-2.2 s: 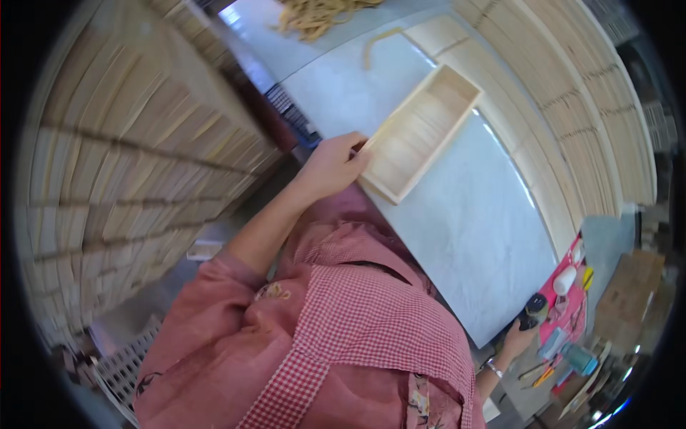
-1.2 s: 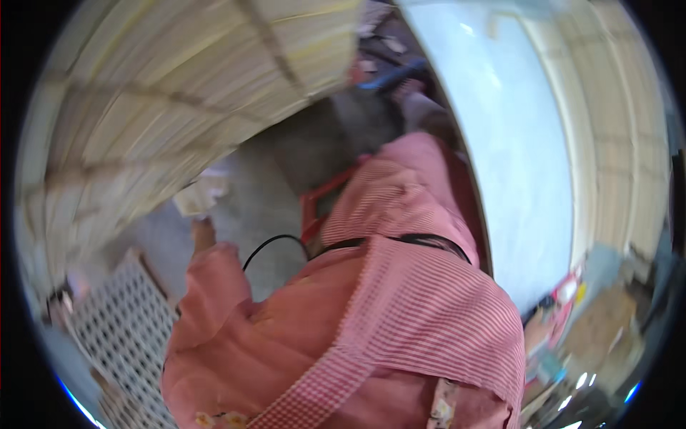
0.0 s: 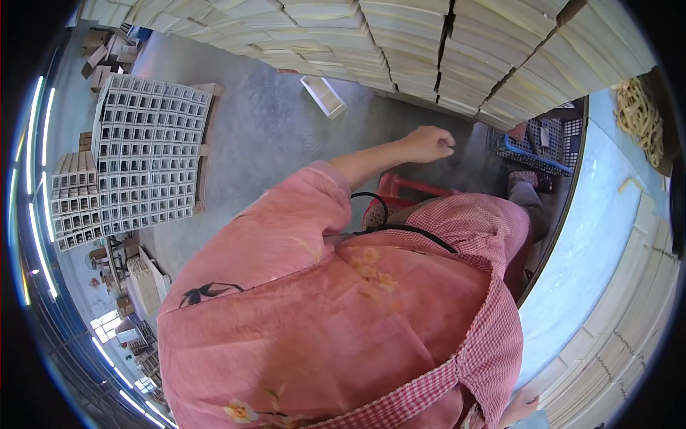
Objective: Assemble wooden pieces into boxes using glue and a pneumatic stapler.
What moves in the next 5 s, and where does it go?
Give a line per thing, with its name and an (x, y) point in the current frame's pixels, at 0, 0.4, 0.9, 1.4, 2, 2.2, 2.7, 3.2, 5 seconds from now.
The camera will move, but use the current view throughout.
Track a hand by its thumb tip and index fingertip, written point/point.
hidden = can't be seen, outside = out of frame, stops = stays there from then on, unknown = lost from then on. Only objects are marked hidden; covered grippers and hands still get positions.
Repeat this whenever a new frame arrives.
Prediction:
grooved wooden strip (box frame): hidden (585, 307) (569, 337) (582, 330) (590, 329) (570, 322) (566, 323) (568, 324) (535, 327)
tan rubber band: (629, 182) (629, 182) (629, 182) (629, 182) (629, 182) (629, 182) (629, 182) (629, 182) (593, 301)
left hand: (447, 153)/(447, 145) (560, 213)/(592, 215) (625, 211)/(624, 211) (609, 203)/(610, 199) (596, 245)/(600, 253) (592, 261)/(599, 263) (586, 279)/(595, 267) (563, 273)/(598, 271) (541, 276)/(585, 272)
right hand: (524, 394)/(525, 393) (510, 399)/(518, 399) (483, 412)/(488, 413) (502, 399)/(515, 395) (538, 344)/(548, 344) (547, 316)/(551, 323) (555, 310)/(558, 320) (554, 312)/(557, 321) (589, 302)/(581, 306)

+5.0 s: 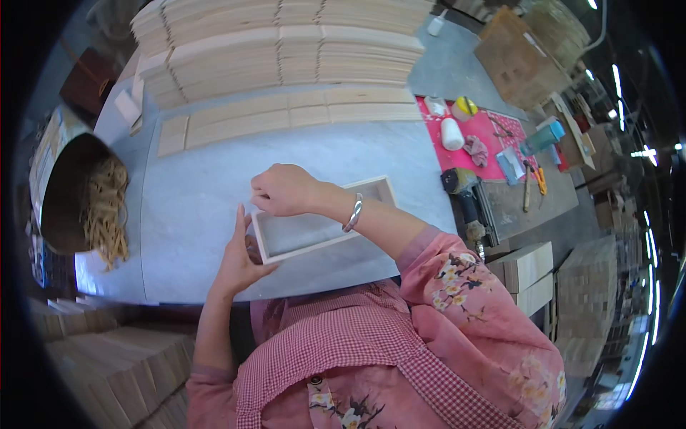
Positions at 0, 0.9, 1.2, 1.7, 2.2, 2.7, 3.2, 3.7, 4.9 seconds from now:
grooved wooden strip (box frame): (325, 222) (333, 210) (330, 213) (325, 216) (324, 210) (329, 210) (327, 212) (331, 214) (298, 198)
tan rubber band: (255, 195) (285, 210) (310, 214) (332, 239) (329, 235) (370, 225) (292, 222) stops
white glue bottle with red nozzle: (451, 134) (451, 134) (451, 134) (451, 134) (451, 134) (451, 134) (451, 134) (451, 134) (470, 114)
left hand: (276, 264)/(246, 208) (279, 253)/(256, 203) (283, 254)/(261, 203) (274, 261)/(252, 208) (263, 245)/(257, 227) (263, 230)/(262, 227) (266, 253)/(259, 234) (268, 257)/(261, 238) (227, 250)/(230, 245)
right hand: (262, 190)/(273, 190) (281, 264)/(282, 256) (331, 266)/(333, 263) (405, 201)/(395, 176) (377, 204)/(381, 193) (272, 247)/(288, 241) (410, 201)/(411, 193) (406, 209)/(400, 204) (472, 119)/(477, 123)

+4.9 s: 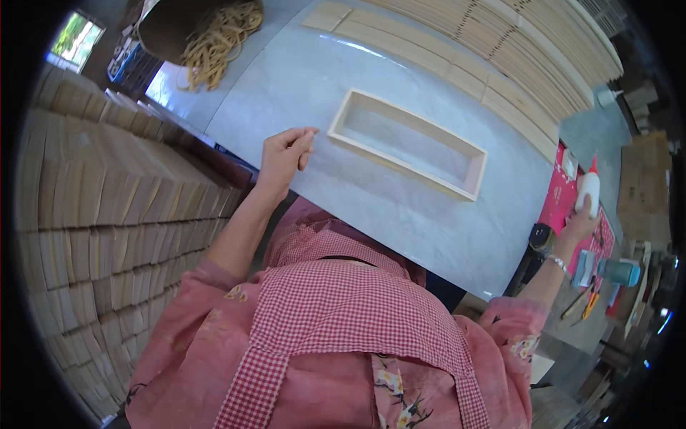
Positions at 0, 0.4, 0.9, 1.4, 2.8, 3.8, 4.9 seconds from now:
white glue bottle with red nozzle: (588, 191) (492, 171) (391, 156) (393, 130) (508, 196) (449, 216) (463, 227)
left hand: (310, 138)/(316, 136) (334, 143)/(330, 127) (336, 145)/(336, 130) (336, 145)/(337, 131) (329, 144)/(329, 128) (331, 143)/(333, 135) (329, 145)/(330, 137)
right hand: (588, 196)/(587, 203) (503, 184)/(515, 175) (390, 172)/(422, 142) (390, 145)/(420, 117) (499, 201)/(530, 196) (440, 230)/(478, 215) (452, 237)/(488, 225)

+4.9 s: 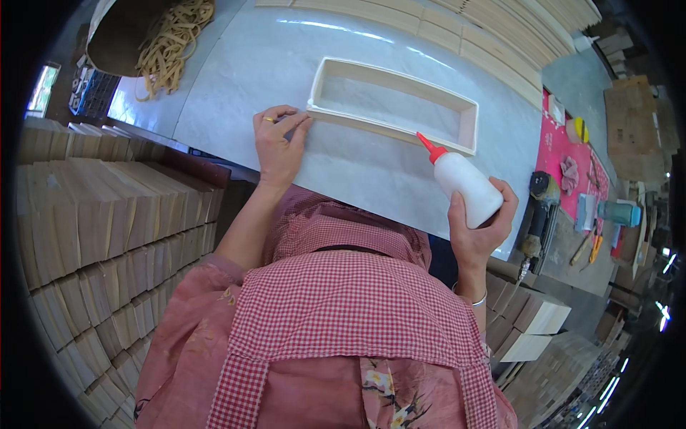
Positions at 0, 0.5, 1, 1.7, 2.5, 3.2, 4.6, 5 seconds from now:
white glue bottle with red nozzle: (465, 186) (506, 206) (566, 145) (555, 148) stops
flat rectangular wooden panel: hidden hidden hidden (540, 316) (544, 351) (371, 119) (381, 100) (382, 100)
left hand: (306, 124)/(305, 115) (306, 122)/(305, 113) (289, 130)/(281, 111) (272, 118)/(266, 102) (281, 127)/(276, 104) (293, 118)/(302, 105) (305, 114)/(303, 105) (304, 115)/(302, 104)
right hand: (455, 197)/(491, 179) (496, 213)/(527, 207) (557, 142)/(571, 150) (551, 320)/(542, 338) (560, 324)/(559, 334) (438, 174)/(431, 114) (437, 139)/(437, 90) (437, 130)/(439, 88)

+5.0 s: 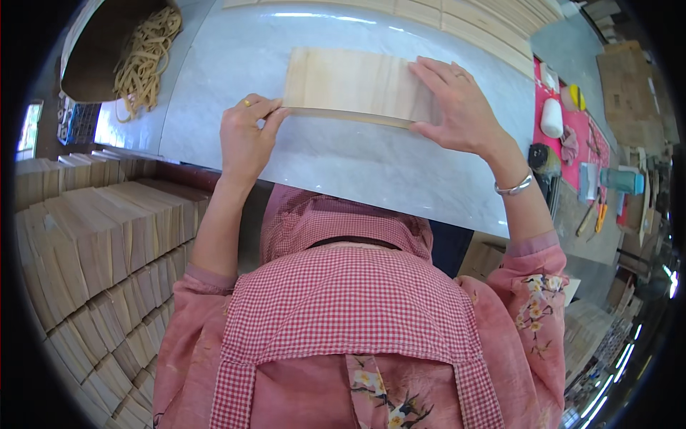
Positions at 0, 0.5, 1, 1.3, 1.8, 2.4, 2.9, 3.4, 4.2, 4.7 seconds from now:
flat rectangular wooden panel: (362, 86) (379, 87) (378, 88) (376, 93) (377, 92) (379, 93) (360, 92) stops
left hand: (283, 113)/(279, 102) (278, 112)/(275, 101) (272, 116)/(271, 105) (269, 127)/(266, 117) (271, 126)/(270, 116) (277, 115)/(276, 88) (426, 124)/(424, 90) (431, 124)/(428, 94) (426, 125)/(420, 101) (434, 123)/(426, 96)
right hand: (424, 110)/(420, 65) (466, 140)/(465, 137) (462, 139)/(463, 140) (464, 139)/(466, 143) (464, 138)/(467, 142) (488, 117)/(488, 112) (530, 186)/(549, 179) (475, 145)/(477, 137) (467, 140)/(466, 137) (534, 191)/(550, 182)

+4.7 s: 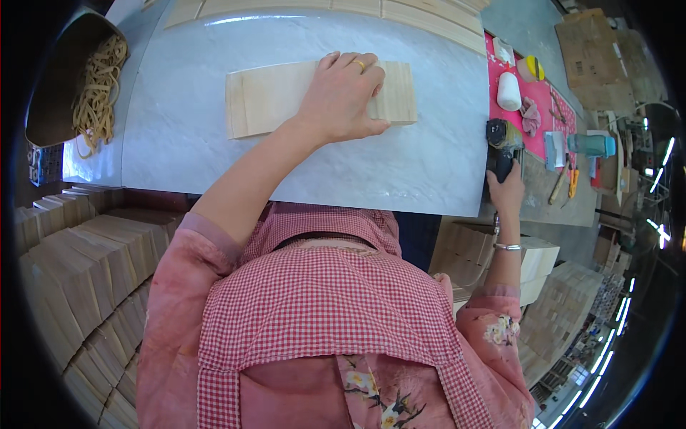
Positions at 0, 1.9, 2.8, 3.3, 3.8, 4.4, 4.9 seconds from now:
grooved wooden strip (box frame): (399, 123) (399, 123) (399, 123) (399, 123) (399, 123) (399, 123) (291, 95)
flat rectangular wooden panel: (305, 99) (333, 97) (326, 97) (305, 93) (299, 88) (261, 88) (290, 80)
pneumatic stapler: (503, 148) (446, 133) (433, 132) (327, 134) (324, 127) (406, 166) (369, 174)
left hand: (380, 115)/(369, 89) (280, 130)/(277, 91) (279, 130)/(272, 94) (279, 134)/(270, 95) (279, 135)/(271, 86) (251, 133)/(244, 112) (207, 58)/(184, 49)
right hand: (497, 167)/(513, 157) (439, 170)/(449, 158) (415, 171)/(432, 167) (334, 182)/(357, 159) (337, 177)/(356, 161) (406, 199)/(418, 184) (364, 210)/(386, 176)

